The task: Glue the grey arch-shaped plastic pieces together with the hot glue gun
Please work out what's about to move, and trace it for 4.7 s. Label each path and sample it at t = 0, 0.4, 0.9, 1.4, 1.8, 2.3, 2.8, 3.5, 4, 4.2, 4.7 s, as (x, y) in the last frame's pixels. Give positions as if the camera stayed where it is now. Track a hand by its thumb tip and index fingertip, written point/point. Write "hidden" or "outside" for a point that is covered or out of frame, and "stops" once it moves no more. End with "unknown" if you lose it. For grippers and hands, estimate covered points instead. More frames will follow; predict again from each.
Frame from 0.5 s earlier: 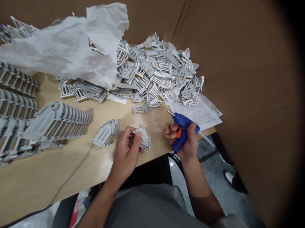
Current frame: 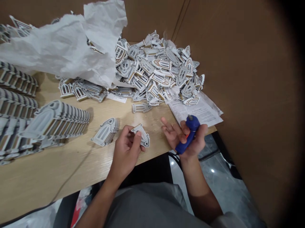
blue hot glue gun: (191, 128) (204, 141) (172, 133) (166, 136) (166, 137) (165, 137) (164, 136) (161, 139) (178, 131) (173, 132) (171, 133)
grey arch-shaped plastic piece: (142, 136) (141, 135) (141, 136) (142, 138) (141, 138) (141, 136) (140, 135) (141, 135) (145, 138) stops
left hand: (143, 130)/(139, 136) (142, 130)/(139, 136) (141, 130)/(139, 135) (143, 133)/(139, 137) (142, 132)/(138, 136) (142, 133)/(137, 136) (144, 132)/(137, 136) (148, 132)/(136, 135) (151, 135)/(140, 137) stops
right hand: (205, 124)/(183, 137) (226, 139)/(194, 154) (171, 137)/(161, 138) (165, 144)/(157, 145) (163, 145)/(158, 146) (160, 146)/(156, 146) (157, 143)/(154, 144) (152, 145)/(155, 149) (163, 135)/(161, 137) (158, 140)/(165, 140) (158, 139)/(164, 141)

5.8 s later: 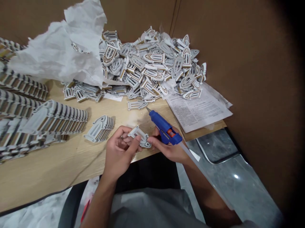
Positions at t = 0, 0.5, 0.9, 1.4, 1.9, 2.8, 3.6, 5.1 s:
blue hot glue gun: (164, 128) (179, 121) (168, 129) (164, 125) (172, 124) (170, 124) (169, 124) (151, 107)
grey arch-shaped plastic piece: (140, 137) (140, 136) (136, 135) (135, 135) (144, 143) (90, 128) (91, 130) (87, 123)
left hand: (143, 135)/(136, 137) (144, 134)/(135, 136) (137, 134)/(130, 137) (139, 135)/(129, 140) (140, 150)/(140, 139) (100, 138)/(89, 130) (99, 136)/(88, 132) (133, 131)/(125, 122)
right hand: (147, 139)/(155, 137) (160, 128)/(167, 129) (150, 138)/(157, 136) (147, 135)/(149, 130) (155, 134)/(156, 133) (160, 136)/(156, 132) (158, 134)/(154, 131) (147, 118)/(146, 111)

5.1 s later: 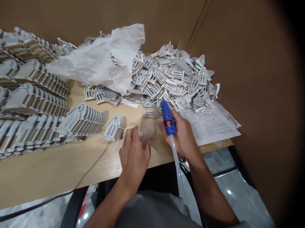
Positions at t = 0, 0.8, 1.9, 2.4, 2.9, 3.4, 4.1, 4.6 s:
blue hot glue gun: (168, 118) (166, 120) (157, 127) (168, 125) (159, 130) (161, 131) (169, 130) (165, 133)
grey arch-shaped plastic piece: (152, 114) (157, 125) (138, 133) (141, 134) (137, 134) stops
small translucent plastic sheet: (146, 129) (142, 133) hidden (152, 133) (150, 134) (149, 134) (151, 133) (151, 136)
left hand: (146, 137)/(140, 128) (140, 134)/(141, 131) (142, 132)/(136, 135) (147, 134)/(139, 132) (150, 136)/(137, 134) (150, 136)/(137, 134) (152, 137)/(141, 133) (152, 137)/(142, 134)
right hand: (162, 127)/(163, 121) (164, 126)/(165, 125) (158, 137)/(158, 134) (156, 131)/(154, 126) (150, 135)/(150, 134) (152, 137)/(152, 135) (152, 138)/(157, 133) (148, 144)/(156, 138)

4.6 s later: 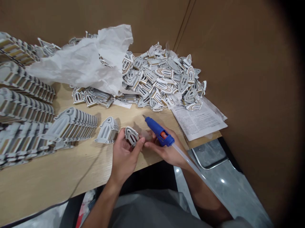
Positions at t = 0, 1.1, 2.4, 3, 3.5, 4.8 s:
blue hot glue gun: (159, 132) (168, 129) (166, 132) (157, 135) (176, 128) (159, 133)
grey arch-shaped plastic piece: (132, 136) (132, 137) (131, 137) (135, 138) (138, 140) (142, 134)
small translucent plastic sheet: (146, 136) (148, 135) (149, 138) (144, 139) (158, 133) hidden
left hand: (148, 137)/(137, 135) (148, 137)/(137, 136) (146, 136)/(136, 135) (151, 140)/(142, 137) (150, 141)/(145, 135) (147, 139)/(149, 132)
right hand: (144, 144)/(151, 137) (154, 136)/(159, 134) (154, 138)/(158, 137) (146, 141)/(148, 140) (161, 129)/(160, 129) (145, 135)/(149, 138)

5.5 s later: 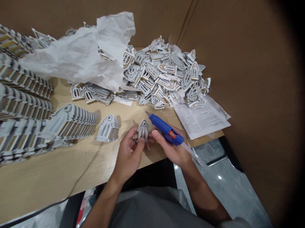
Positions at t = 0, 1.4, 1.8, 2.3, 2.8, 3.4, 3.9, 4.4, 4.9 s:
blue hot glue gun: (165, 130) (163, 137) (163, 137) (163, 140) (176, 139) (206, 120) (216, 118) (212, 117) (214, 118)
left hand: (149, 135)/(147, 131) (149, 132)/(142, 125) (148, 133)/(142, 125) (148, 134)/(142, 126) (150, 133)/(140, 127) (147, 131)/(140, 130) (148, 132)/(141, 132) (148, 133)/(141, 133) (149, 133)/(143, 134)
right hand: (152, 131)/(153, 134) (152, 143)/(150, 139) (152, 143)/(150, 140) (151, 148)/(152, 146) (158, 141)/(164, 141) (206, 114)/(187, 124) (222, 112)/(199, 122) (226, 112)/(197, 126) (233, 115)/(205, 132)

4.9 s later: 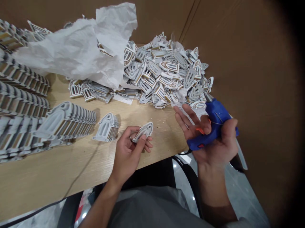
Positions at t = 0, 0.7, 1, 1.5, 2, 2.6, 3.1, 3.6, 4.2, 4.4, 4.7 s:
blue hot glue gun: (218, 119) (216, 124) (199, 129) (188, 133) (173, 143) (170, 144) (171, 144) (171, 145) (165, 156) (170, 156) (175, 137)
grey arch-shaped plastic piece: (143, 132) (143, 133) (145, 135) (143, 140) (142, 142) (143, 142) (143, 142) (143, 141) (143, 140) (146, 140) (146, 139)
left hand: (149, 133)/(143, 134) (149, 133)/(144, 132) (151, 135)/(147, 135) (146, 134)/(142, 143) (144, 136)/(141, 144) (144, 136)/(143, 144) (145, 137)/(143, 144) (145, 138)/(143, 144) (143, 136)/(144, 143) (147, 137)/(146, 142) (149, 135)/(146, 141)
right hand: (239, 117)/(208, 134) (236, 120)/(195, 130) (212, 127)/(183, 135) (186, 137)/(175, 143) (165, 151)/(172, 155) (158, 153)/(172, 155) (156, 149)/(166, 154) (156, 151)/(175, 156) (155, 160)/(164, 160) (156, 158)/(165, 158) (159, 141)/(160, 142)

